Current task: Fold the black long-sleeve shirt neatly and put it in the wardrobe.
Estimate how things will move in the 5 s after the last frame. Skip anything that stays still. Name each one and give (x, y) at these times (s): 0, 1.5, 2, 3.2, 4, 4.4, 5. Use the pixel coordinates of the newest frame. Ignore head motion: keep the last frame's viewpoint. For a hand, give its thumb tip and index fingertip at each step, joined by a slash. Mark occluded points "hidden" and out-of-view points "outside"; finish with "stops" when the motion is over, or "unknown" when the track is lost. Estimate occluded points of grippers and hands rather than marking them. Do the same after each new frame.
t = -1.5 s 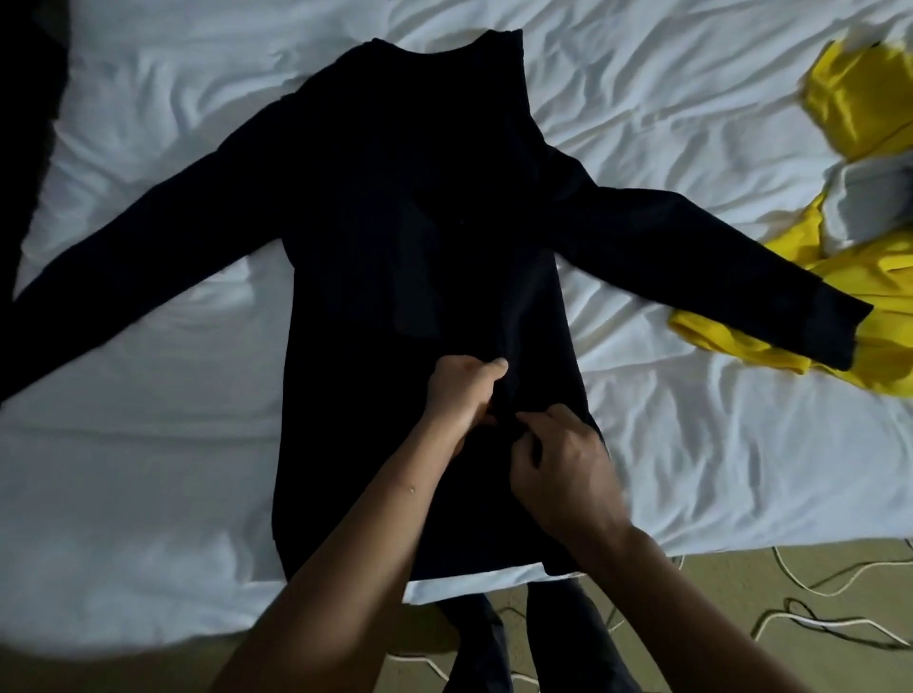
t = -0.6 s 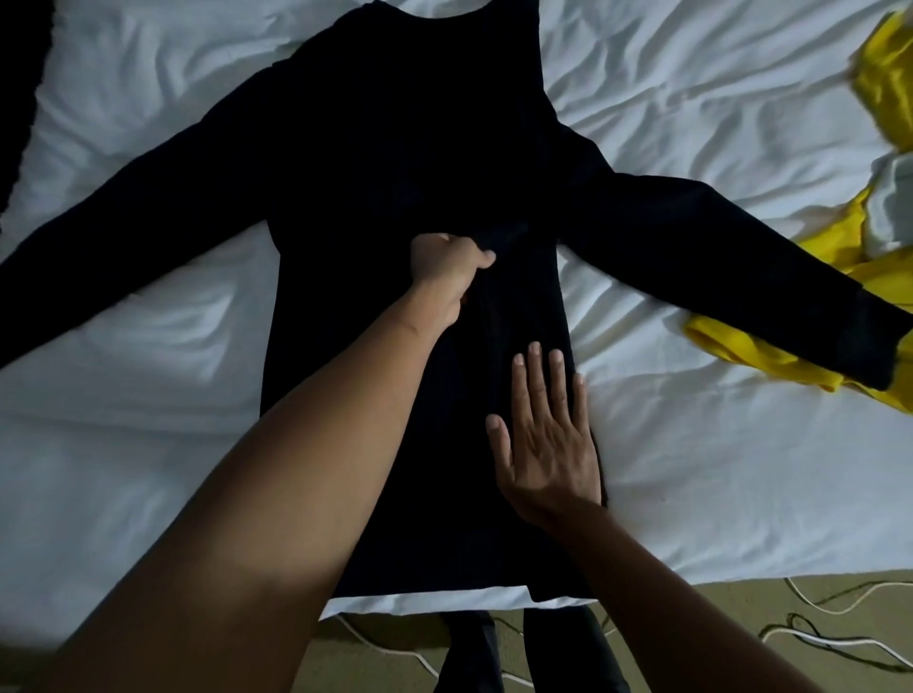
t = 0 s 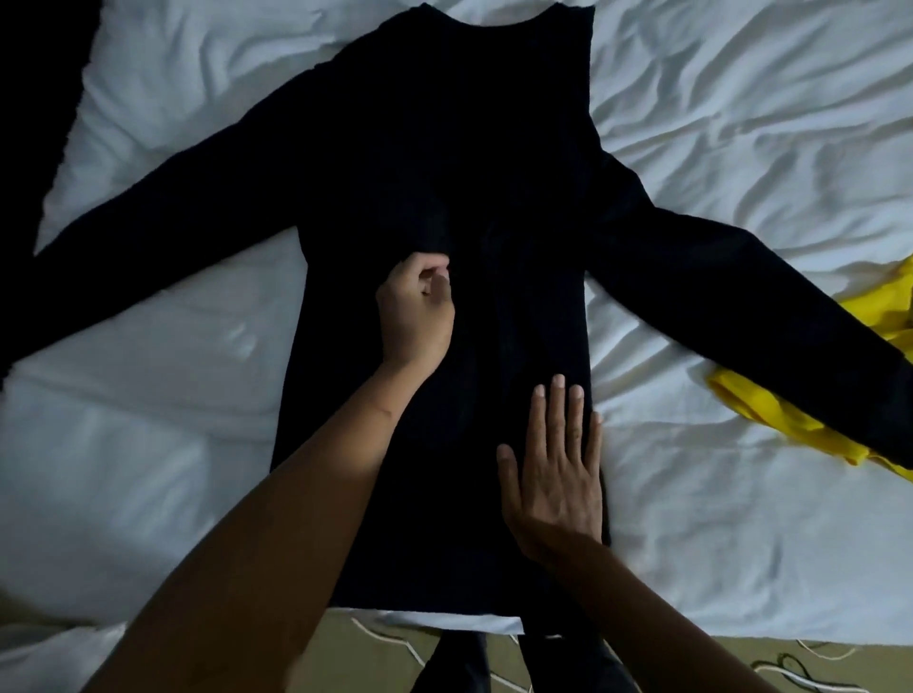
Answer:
black long-sleeve shirt: (456, 293) (415, 251) (473, 270) (455, 331) (470, 324) (480, 311) (464, 271)
left hand: (440, 273)/(449, 262) (326, 206)/(318, 236) (427, 263)/(412, 263) (356, 536)/(355, 508) (361, 474)/(364, 442) (351, 325)/(350, 300) (344, 223)/(345, 222)
right hand: (509, 445)/(545, 390) (327, 50)/(328, 58) (402, 137)/(425, 110) (429, 438)/(429, 446) (414, 481)/(444, 426) (411, 309)/(413, 278) (440, 213)/(434, 194)

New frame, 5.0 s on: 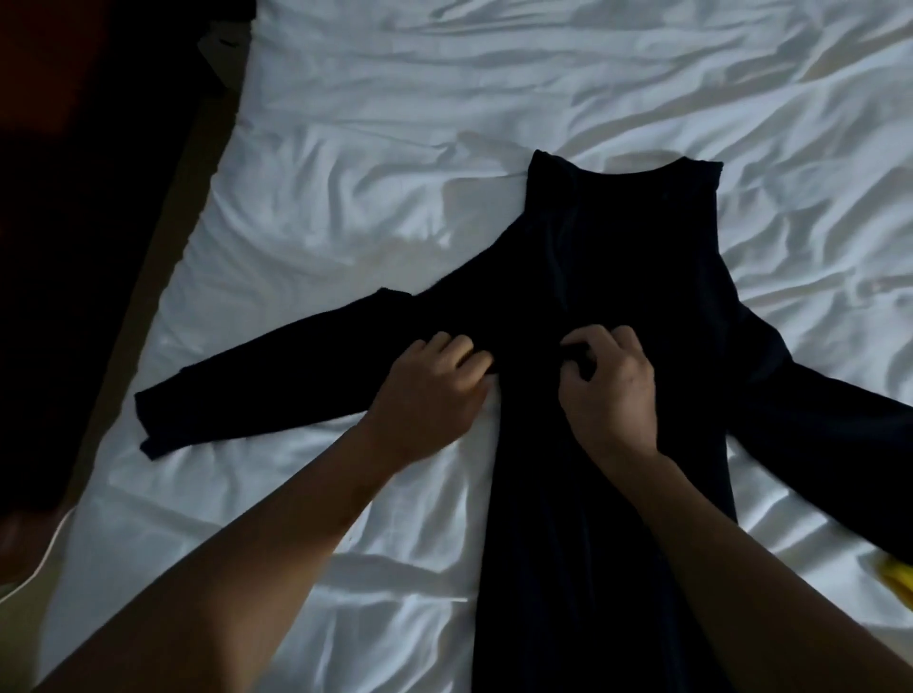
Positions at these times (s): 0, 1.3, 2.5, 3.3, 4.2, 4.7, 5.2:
black long-sleeve shirt: (606, 429) (615, 480) (626, 453) (624, 451) (616, 440) (611, 422) (611, 413)
left hand: (477, 366)/(473, 361) (551, 548)/(575, 535) outside/(579, 665) (554, 571)/(547, 561) (551, 256)/(539, 271) (542, 230)/(529, 228) (555, 286)/(557, 245)
right hand: (577, 361)/(570, 341) (612, 350)/(589, 362) (627, 606)/(629, 604) (645, 593)/(660, 576) (654, 402)/(676, 400) (563, 404)/(589, 351) (562, 401)/(590, 349)

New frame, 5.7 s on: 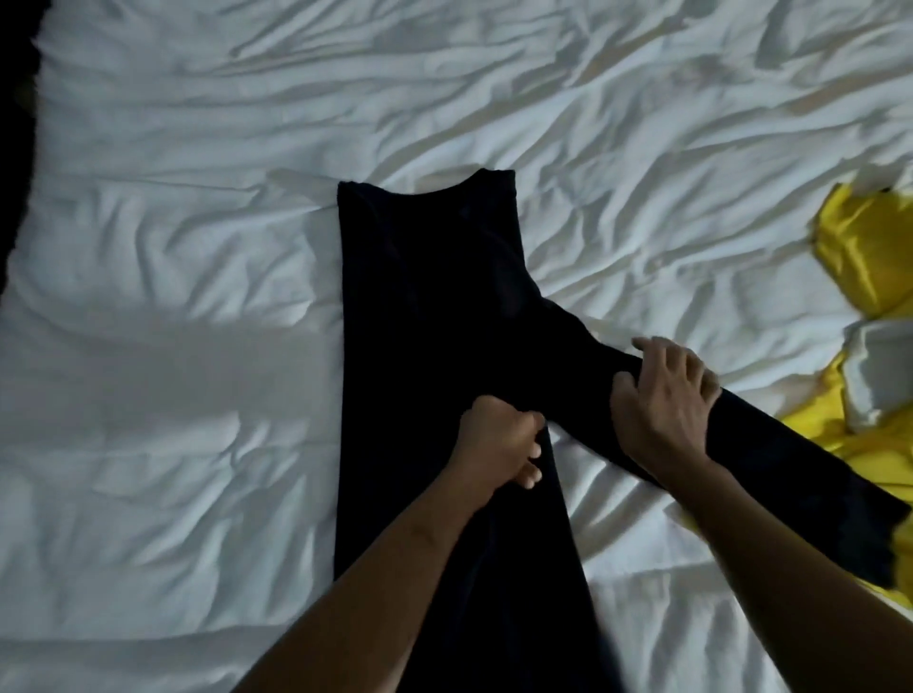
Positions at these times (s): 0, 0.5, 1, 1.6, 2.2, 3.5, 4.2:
black long-sleeve shirt: (445, 429) (456, 449) (476, 482) (459, 489) (444, 538) (451, 438) (456, 400)
left hand: (532, 423)/(533, 442) (552, 384)/(555, 379) (495, 375)/(495, 368) (435, 414)/(454, 461) (434, 630)/(436, 632) (440, 354)/(437, 376) (430, 332)/(400, 298)
right hand: (627, 378)/(633, 351) (624, 387)/(672, 415) (558, 483)/(551, 468) (511, 506)/(500, 515) (504, 604)/(510, 601) (500, 366)/(507, 354) (458, 223)/(463, 221)

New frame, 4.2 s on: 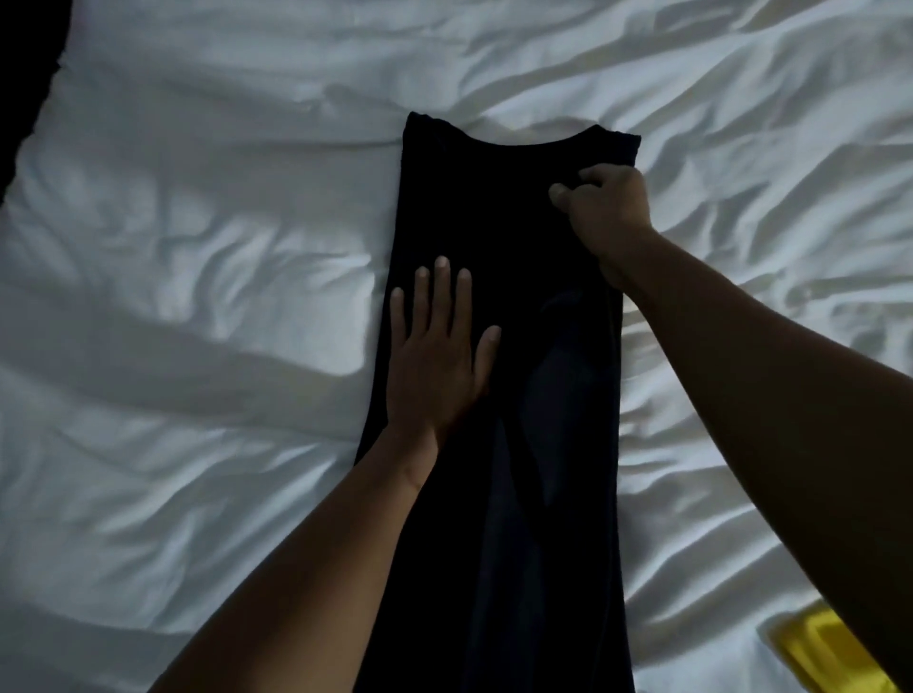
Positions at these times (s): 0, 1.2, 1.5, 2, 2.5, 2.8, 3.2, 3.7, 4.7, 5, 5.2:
black long-sleeve shirt: (502, 414) (484, 516) (475, 569) (473, 561) (468, 602) (492, 458) (496, 379) (507, 309) stops
left hand: (488, 325)/(458, 274) (444, 626)/(431, 549) outside outside outside (368, 463)/(384, 435) (389, 370)/(397, 328) (420, 196)/(413, 167) (439, 257)/(413, 221) (416, 176)/(397, 181) (412, 186)/(392, 194)
right hand: (551, 191)/(557, 191) (505, 684)/(541, 598) outside outside outside (634, 525)/(598, 478) (607, 363)/(619, 347) (628, 170)/(628, 174) (573, 302)/(591, 258) (549, 240)/(573, 184) (551, 230)/(563, 176)

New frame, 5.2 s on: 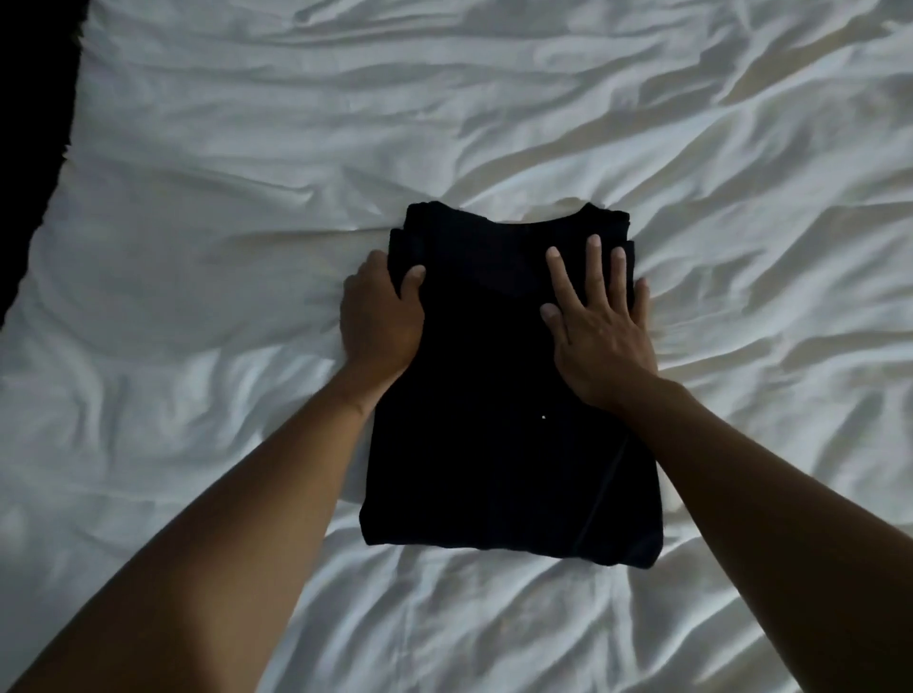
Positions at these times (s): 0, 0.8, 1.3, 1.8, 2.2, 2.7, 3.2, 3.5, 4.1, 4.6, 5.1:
black long-sleeve shirt: (511, 386) (515, 394) (503, 381) (361, 368) (178, 374) (217, 374) (168, 492) (217, 473) (170, 485) (180, 490) (176, 558)
left hand: (416, 269)/(397, 275) (515, 375)/(502, 359) (630, 397)/(587, 375) (374, 320)/(385, 305) (71, 347)/(97, 337) (130, 355)/(148, 365) (77, 374)/(112, 412) (120, 307)/(132, 325) (113, 483)/(119, 423) (59, 542)/(78, 547) (62, 522)/(92, 534)
right hand: (553, 305)/(561, 252) (599, 473)/(629, 453) (579, 491)/(599, 491) (288, 493)/(317, 475) (20, 490)/(57, 466) (267, 372)/(327, 409) (242, 405)/(271, 426) (280, 317)/(324, 325) (185, 510)/(236, 443) (254, 539)/(308, 555) (242, 529)/(300, 524)

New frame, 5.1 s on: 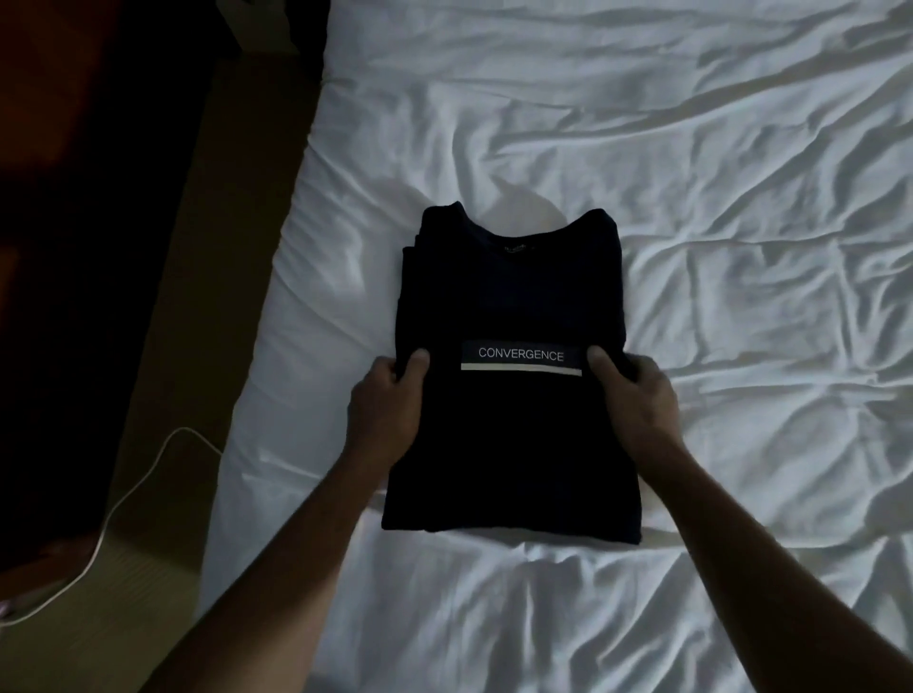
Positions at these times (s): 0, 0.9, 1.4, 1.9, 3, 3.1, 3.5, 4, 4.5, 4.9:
black long-sleeve shirt: (514, 381) hidden hidden hidden hidden hidden hidden outside outside outside

